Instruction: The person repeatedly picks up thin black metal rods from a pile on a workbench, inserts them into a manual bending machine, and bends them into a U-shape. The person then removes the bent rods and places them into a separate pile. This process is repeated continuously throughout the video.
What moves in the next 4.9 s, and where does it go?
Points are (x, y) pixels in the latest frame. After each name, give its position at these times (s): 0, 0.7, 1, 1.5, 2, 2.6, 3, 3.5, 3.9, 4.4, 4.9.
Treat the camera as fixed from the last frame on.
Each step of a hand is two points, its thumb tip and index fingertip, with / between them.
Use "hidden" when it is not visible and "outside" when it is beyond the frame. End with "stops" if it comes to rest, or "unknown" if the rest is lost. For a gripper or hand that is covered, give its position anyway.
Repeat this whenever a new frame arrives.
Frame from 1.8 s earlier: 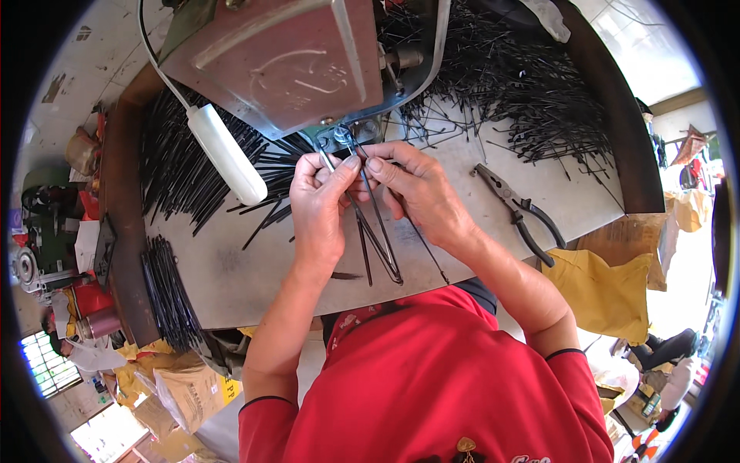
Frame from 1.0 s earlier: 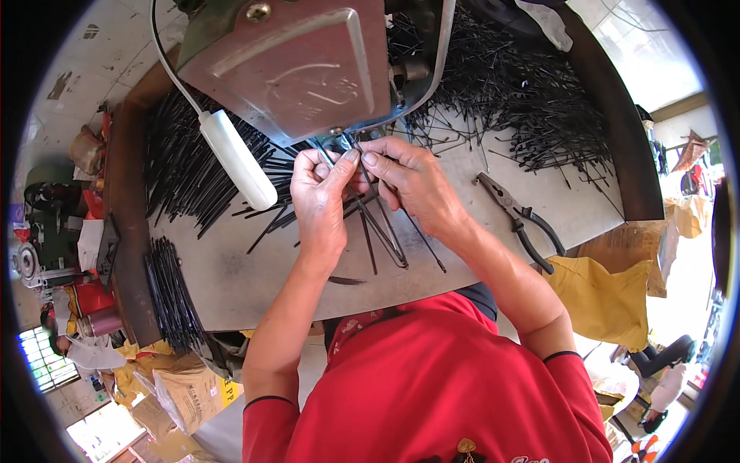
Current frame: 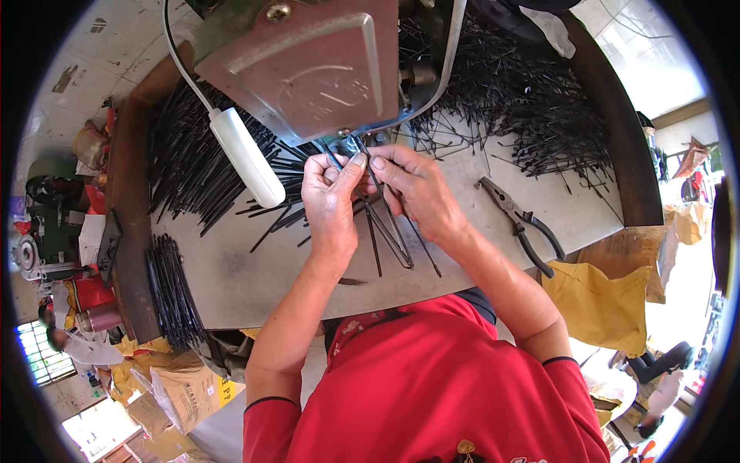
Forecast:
hinged black metal rib assembly: (385, 208) (375, 217) (368, 228) (350, 256) (209, 278) (201, 281) stops
short black metal rod: hidden hidden hidden hidden (371, 203) (370, 202) (351, 216) (344, 209) (342, 172) stops
short thin hooked wire: hidden hidden hidden hidden hidden (438, 158) (370, 188) (359, 206) (364, 158) (367, 148) (368, 148)
left hand: (358, 157)/(344, 163) (356, 156)/(341, 159) (351, 158)/(335, 164) (343, 193)/(328, 193) (216, 243)/(202, 229) (361, 205)/(361, 195) (353, 210)/(350, 205) (336, 190)/(348, 189) (341, 156)/(342, 140) stops
right hand: (379, 163)/(365, 163) (374, 163)/(362, 166) (372, 167)/(361, 170) (372, 198)/(360, 199) (451, 174)/(447, 165) (442, 173)/(441, 163) (391, 203)/(383, 185) (378, 207)/(373, 208) (390, 174)/(377, 154) stops

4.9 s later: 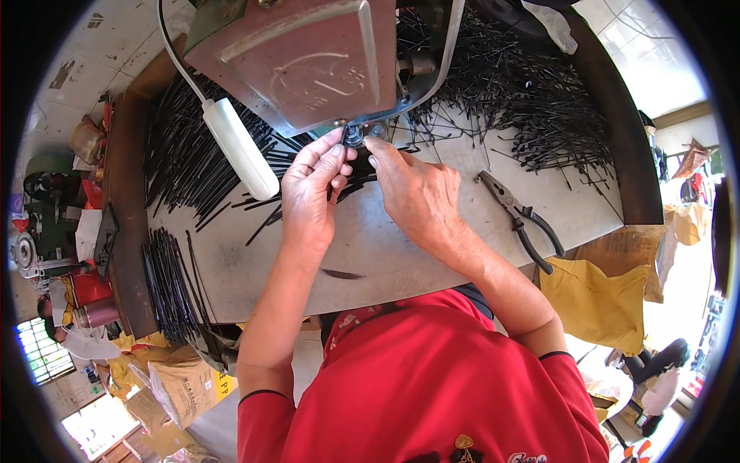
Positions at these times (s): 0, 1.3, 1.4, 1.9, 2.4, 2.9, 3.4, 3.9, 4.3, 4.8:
short black metal rod: (339, 162) hidden hidden (352, 172) (422, 233) (432, 213) (376, 172) stops
short thin hooked wire: (365, 140) (365, 143) (362, 146) (368, 179) (390, 186) (411, 192) (359, 148) (358, 145) hidden hidden
long black metal rod: hidden hidden hidden hidden hidden hidden (337, 213) (345, 208) (346, 207) (352, 206)
left hand: (340, 150)/(341, 134) (339, 147)/(344, 135) (336, 148)/(342, 136) (347, 173)/(348, 169) (253, 169)/(251, 163) (241, 164)/(237, 159) (338, 161)/(334, 139) (342, 155)/(339, 134) (347, 151)/(342, 132) (348, 155)/(343, 135)
right hand: (384, 166)/(375, 142) (385, 172)/(377, 148) (380, 167)/(375, 148) (386, 187)/(377, 161) (414, 229)/(399, 194) (418, 206)/(417, 198) (367, 149)/(362, 156) (368, 146)/(364, 150) stops

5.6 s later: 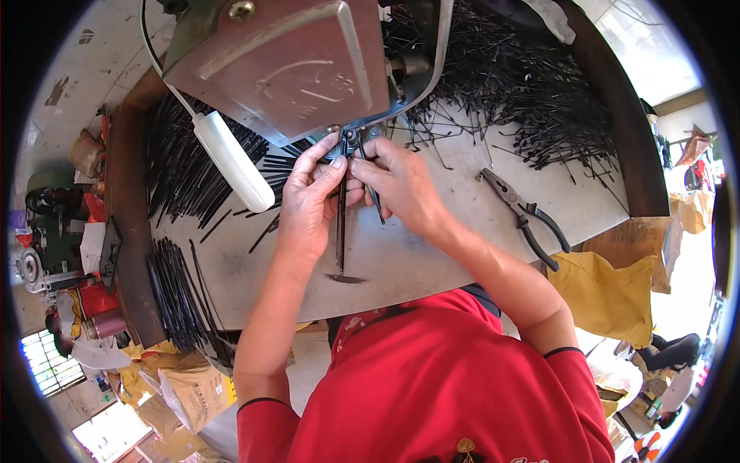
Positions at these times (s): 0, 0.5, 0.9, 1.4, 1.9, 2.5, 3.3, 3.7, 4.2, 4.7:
short black metal rod: (371, 183) (376, 171) (372, 173) (372, 170) (372, 171) (371, 172) (382, 166) (354, 185) (391, 128) (397, 128)
long black metal rod: (342, 208) (335, 208) (334, 209) (337, 208) (338, 209) (340, 210) (328, 220) (364, 224) (305, 163) (302, 161)
left hand: (338, 157)/(335, 138) (336, 155)/(337, 138) (336, 154)/(337, 137) (337, 154)/(337, 137) (338, 155)/(338, 137) (339, 154)/(339, 136) (334, 154)/(334, 151) (360, 198)/(356, 181) (301, 172)/(292, 156) (308, 156)/(302, 155)
right hand: (358, 161)/(360, 164) (367, 150)/(364, 152) (362, 153)/(359, 156) (362, 152)/(359, 150) (362, 151)/(358, 150) (362, 155)/(358, 155) (364, 147)/(367, 158) (356, 170)/(355, 155) (400, 123)/(393, 130) (412, 122)/(399, 124)

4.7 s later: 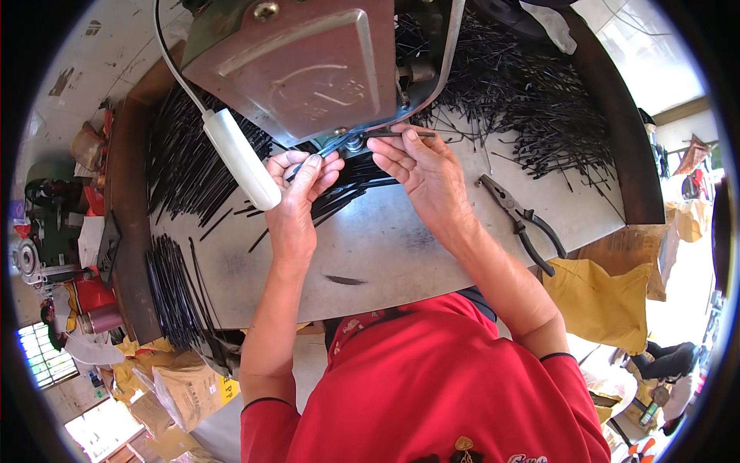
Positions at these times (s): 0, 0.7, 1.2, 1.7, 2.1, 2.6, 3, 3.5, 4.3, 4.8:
short black metal rod: (400, 134) (399, 136) (388, 127) (305, 238) (339, 247) (334, 246) (334, 248) (338, 250) (341, 248) (358, 254)
long black metal rod: (306, 163) (311, 159) (304, 146) (295, 223) (340, 224) (342, 214) (343, 216) (346, 216) (349, 215) (376, 226)
long thin black wire: hidden hidden hidden hidden hidden (394, 230) (397, 227) (399, 227) (407, 220) (413, 227)
left hand: (313, 158)/(306, 158) (313, 155)/(308, 153) (291, 149)/(288, 144) (268, 157)/(279, 148) (328, 163)/(328, 161) (345, 148)/(345, 142) (346, 148)/(345, 142) (344, 146)/(344, 140) (347, 154)/(344, 154) (362, 161)/(351, 164)
right hand: (415, 128)/(402, 130) (414, 128)/(398, 129) (407, 110)/(395, 116) (549, 149)/(542, 135) (475, 162)/(473, 135) (365, 156)/(364, 165) (368, 150)/(366, 156) (364, 151)/(360, 155) (370, 155)/(368, 165) (382, 171)/(370, 170)

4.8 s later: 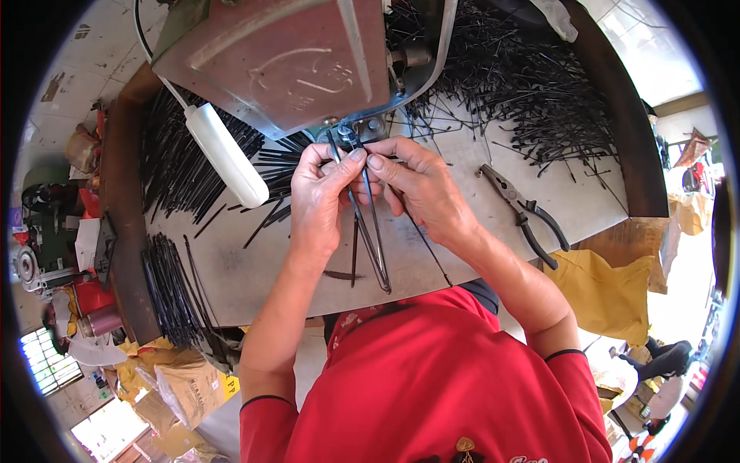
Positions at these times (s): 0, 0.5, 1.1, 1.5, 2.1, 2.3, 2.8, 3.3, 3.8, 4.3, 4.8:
short black metal rod: (354, 249) (363, 249) (359, 237) (352, 242) (337, 274) (309, 292) hidden hidden hidden hidden hidden
long black metal rod: (372, 220) (379, 218) (376, 205) (371, 204) (358, 235) (333, 253) hidden hidden hidden hidden hidden
long thin black wire: (410, 220) (411, 220) (418, 205) (418, 201) (408, 230) (395, 238) hidden hidden hidden hidden hidden
short black metal rod: hidden hidden hidden hidden hidden hidden (319, 211) (321, 208) (320, 172) (332, 154) (333, 153)
short thin hooked wire: hidden hidden hidden hidden hidden hidden hidden (431, 139) (373, 176) (358, 137) (356, 135)
left hand: (357, 153)/(346, 156) (357, 153)/(345, 158) (352, 139)/(339, 148) (352, 138)/(340, 146) (341, 159)/(324, 163) (323, 179)/(308, 181) (225, 238)/(213, 221) (313, 217)/(311, 208) (319, 177)/(327, 163) (333, 150)/(333, 132) (333, 149)/(335, 130)
right hand: (377, 162)/(366, 162) (377, 161)/(365, 163) (373, 144)/(361, 150) (370, 144)/(360, 151) (364, 168)/(355, 175) (356, 188)/(349, 190) (435, 137)/(446, 134) (456, 152)/(452, 144) (394, 180)/(387, 175) (371, 157)/(369, 141) (370, 154)/(368, 137)

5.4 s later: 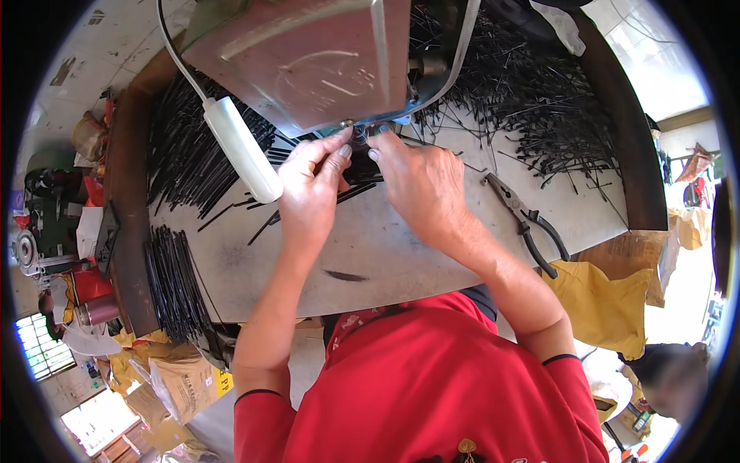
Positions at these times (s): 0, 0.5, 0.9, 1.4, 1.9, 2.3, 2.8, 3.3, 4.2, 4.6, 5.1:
short black metal rod: (343, 153) (346, 156) (347, 156) (341, 146) (361, 207) (416, 188) (408, 239) (411, 188) (381, 169) stops
short thin hooked wire: (369, 138) (368, 140) (369, 140) (375, 139) (371, 193) (426, 178) (390, 227) (392, 155) (366, 143) stops
long black metal rod: hidden hidden hidden hidden hidden hidden hidden (297, 214) (346, 205) stops
left hand: (348, 150)/(347, 133) (348, 153)/(348, 137) (350, 158)/(350, 144) (352, 151)/(350, 143) (348, 179)/(348, 174) (372, 200)/(373, 188) (250, 145)/(247, 139) (317, 143)/(320, 134) (347, 151)/(344, 132) stops
right hand: (382, 158)/(381, 146) (381, 161)/(378, 144) (379, 159)/(383, 151) (387, 150)/(385, 140) (384, 204)/(381, 168) (428, 186)/(419, 175) (399, 240)/(397, 229) (409, 166)/(394, 168) (375, 146)/(367, 145) stops

